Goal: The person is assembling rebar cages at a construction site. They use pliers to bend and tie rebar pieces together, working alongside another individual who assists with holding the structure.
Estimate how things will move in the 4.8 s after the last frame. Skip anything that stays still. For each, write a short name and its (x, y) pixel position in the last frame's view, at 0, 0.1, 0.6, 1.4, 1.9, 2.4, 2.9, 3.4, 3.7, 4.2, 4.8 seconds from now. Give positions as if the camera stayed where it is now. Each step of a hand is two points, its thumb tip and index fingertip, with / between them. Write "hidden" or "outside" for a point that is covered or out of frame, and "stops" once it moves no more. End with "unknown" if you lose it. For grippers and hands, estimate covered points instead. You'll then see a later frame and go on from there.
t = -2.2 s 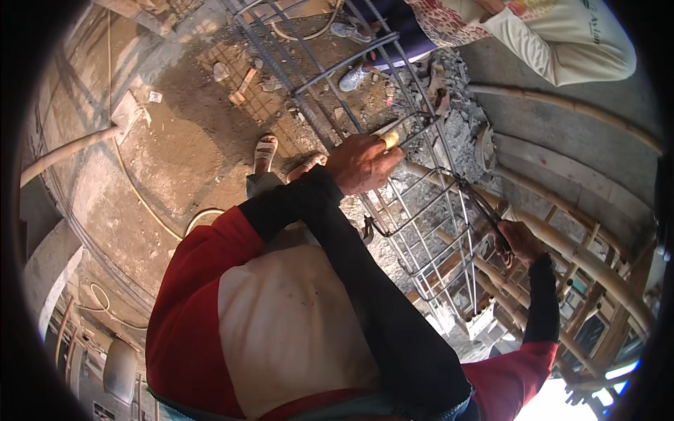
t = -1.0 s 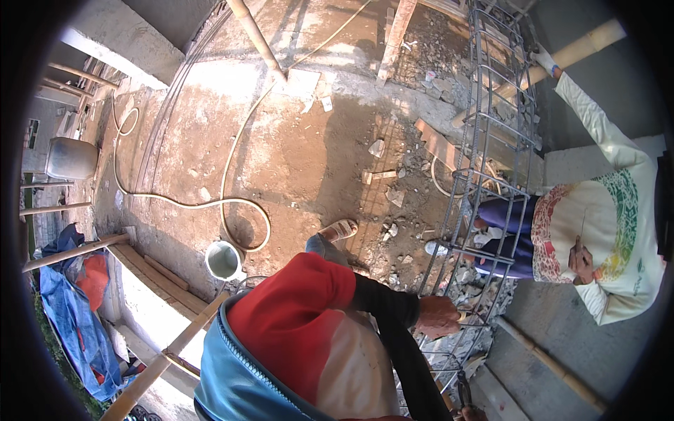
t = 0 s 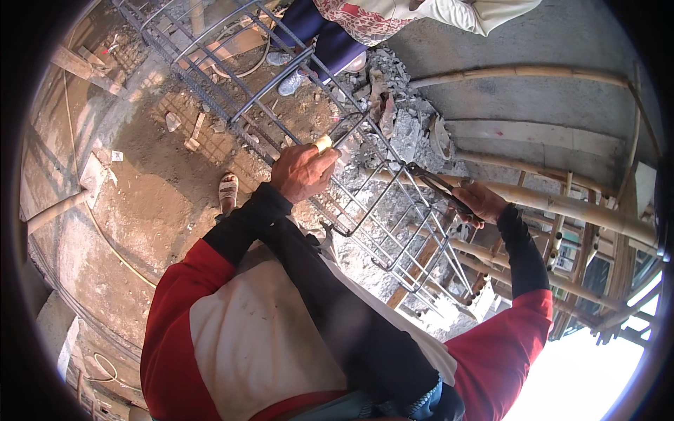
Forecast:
black steel pliers: (438, 185) (438, 185) (438, 181) (435, 181) (436, 193) (456, 185) (409, 203) (434, 269) (403, 253) (370, 210) (347, 99)
left hand: (333, 163)/(334, 155) (333, 164)/(335, 156) (334, 164)/(337, 155) (333, 163)/(336, 154) (336, 163)/(340, 154) (332, 163)/(338, 153) (333, 164)/(336, 154) (330, 170)/(339, 155) (327, 170)/(337, 151) (229, 153)/(240, 133) (134, 34)/(134, 34)
right hand: (458, 199)/(458, 209) (454, 201)/(457, 202) (461, 196)/(456, 182) (452, 208)/(451, 200) (455, 219)/(454, 205) (458, 215)/(462, 206) (403, 226)/(406, 228) (416, 263)/(415, 250) (393, 253)/(387, 245) (356, 220)/(351, 222) (342, 138)/(353, 115)

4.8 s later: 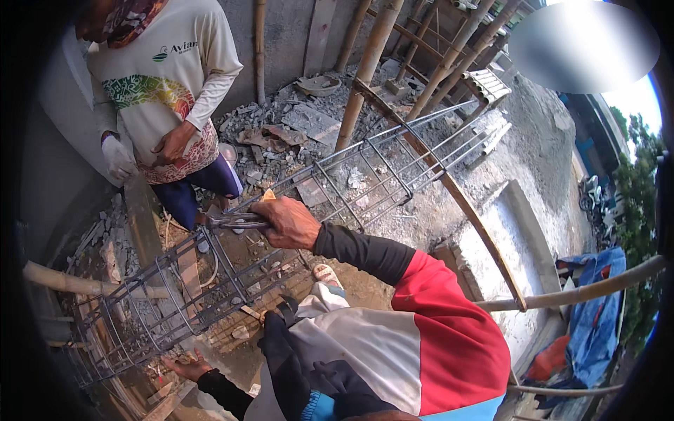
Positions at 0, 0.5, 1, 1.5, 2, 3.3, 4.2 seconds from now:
black steel pliers: (240, 220) (177, 259) (176, 228) (168, 228) (181, 273) (243, 373) hidden
long rebar cage: (205, 279) (171, 301) (159, 297) (145, 312) (145, 338) (138, 372) (138, 372)
left hand: (161, 356)/(160, 355) (156, 339)/(161, 334) (168, 330)/(175, 327) (167, 337)/(174, 336) (176, 354)/(169, 343) (249, 414)/(243, 409) (138, 341)/(140, 337)
right hand: (270, 230)/(255, 216) (185, 255)/(168, 249) (173, 250)/(175, 243) (164, 254)/(168, 245) (176, 305)/(166, 293) (256, 396)/(253, 390) (330, 405)/(332, 405)

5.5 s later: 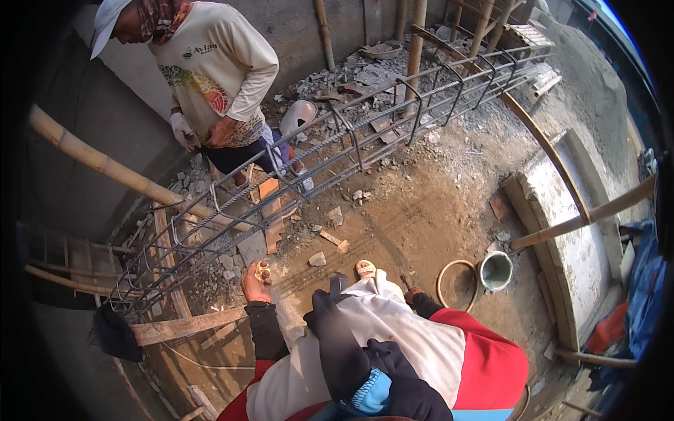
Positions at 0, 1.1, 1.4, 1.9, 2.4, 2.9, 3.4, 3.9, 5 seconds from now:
black steel pliers: hidden (278, 141) (290, 114) (271, 121) (267, 185) stops
left hand: (252, 263)/(257, 259) (263, 330)/(266, 324) (267, 328)/(269, 323) (266, 332)/(269, 327) (267, 328)/(270, 323) (303, 307)/(310, 299) (378, 287)/(380, 281) (438, 242)/(438, 241) (447, 193)/(442, 194)
right hand: (406, 299)/(408, 299) (205, 238)/(202, 194) (224, 192)/(224, 156) (223, 177)/(227, 141) (305, 311)/(296, 295) (335, 334)/(324, 321) (439, 296)/(440, 281) (496, 260)/(496, 254) (521, 98)/(514, 105)

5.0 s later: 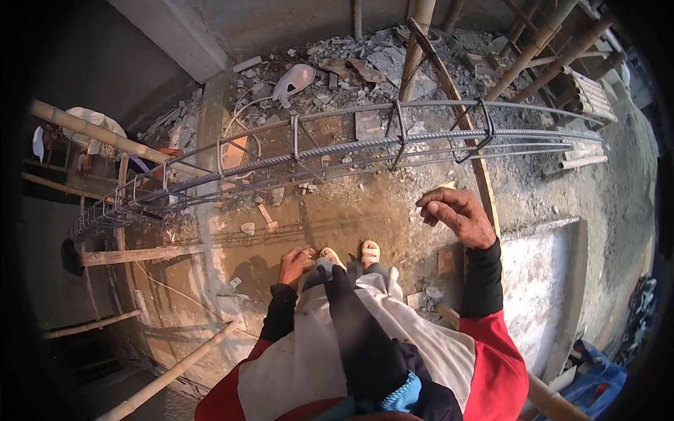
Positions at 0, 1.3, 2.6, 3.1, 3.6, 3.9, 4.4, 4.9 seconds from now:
bundle of thin tie wires: hidden (418, 64) (418, 64) (423, 61) (427, 63) (426, 71) (426, 75) (419, 37)
left hand: (307, 253)/(310, 248) (319, 251)/(318, 248) (335, 242)/(331, 239) (329, 236)/(325, 233) (332, 240)/(327, 237) (333, 241)/(330, 241) (337, 243)/(333, 239) (339, 241)/(334, 237)
right hand: (434, 208)/(423, 209) (442, 63)/(439, 59) (432, 55)/(431, 51) (437, 46)/(437, 45) (445, 52)/(438, 49) (442, 58)/(440, 58) (435, 64)/(435, 61) (435, 34)/(430, 30)

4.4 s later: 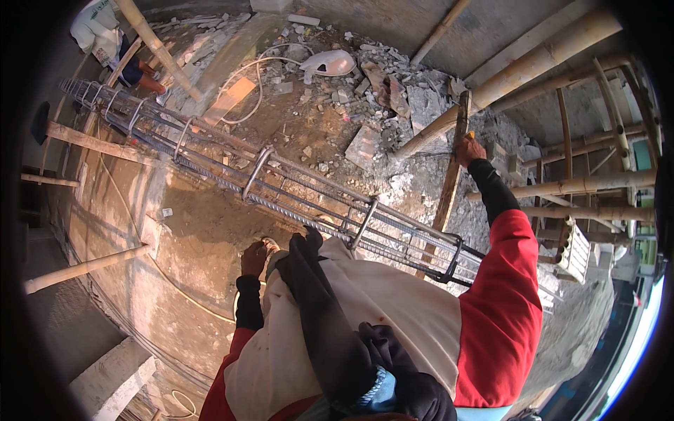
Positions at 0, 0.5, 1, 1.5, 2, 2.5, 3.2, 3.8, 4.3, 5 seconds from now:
bundle of thin tie wires: (440, 154) (459, 123) (509, 90) (479, 216) outside (326, 410) (411, 349) (432, 346) (398, 322) (395, 323)
left hand: (263, 249)/(261, 242) (265, 248)/(263, 241) (261, 239)/(261, 234) (258, 233)/(259, 225) (249, 294)/(268, 275) (298, 373)/(315, 370) (380, 327)/(386, 323) (396, 325)/(402, 319) (375, 320)/(386, 306) (392, 319)/(395, 312)
right hand: (456, 148)/(459, 146) (477, 128)/(476, 121) (557, 91)/(553, 80) unknown

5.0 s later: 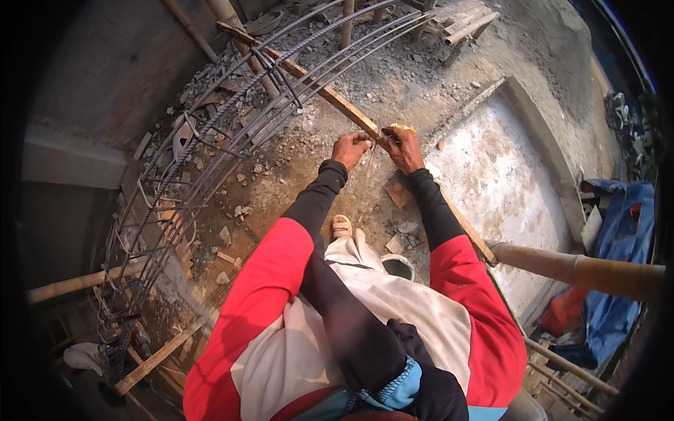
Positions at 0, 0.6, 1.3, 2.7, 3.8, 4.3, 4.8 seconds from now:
single thin tie wire: hidden hidden hidden (336, 168) (199, 358) (204, 368) (186, 348)
left hand: (370, 145)/(368, 139) (371, 142)/(369, 139) (372, 146)/(367, 142) (327, 171)/(323, 164) (173, 346)/(171, 335) (183, 353)/(183, 343) (183, 347)/(183, 337)
right hand: (385, 137)/(385, 130) (383, 137)/(385, 130) (384, 138)/(384, 131) (374, 116)/(346, 119) (182, 344)/(169, 320) (176, 350)/(158, 354) (185, 345)/(164, 347)

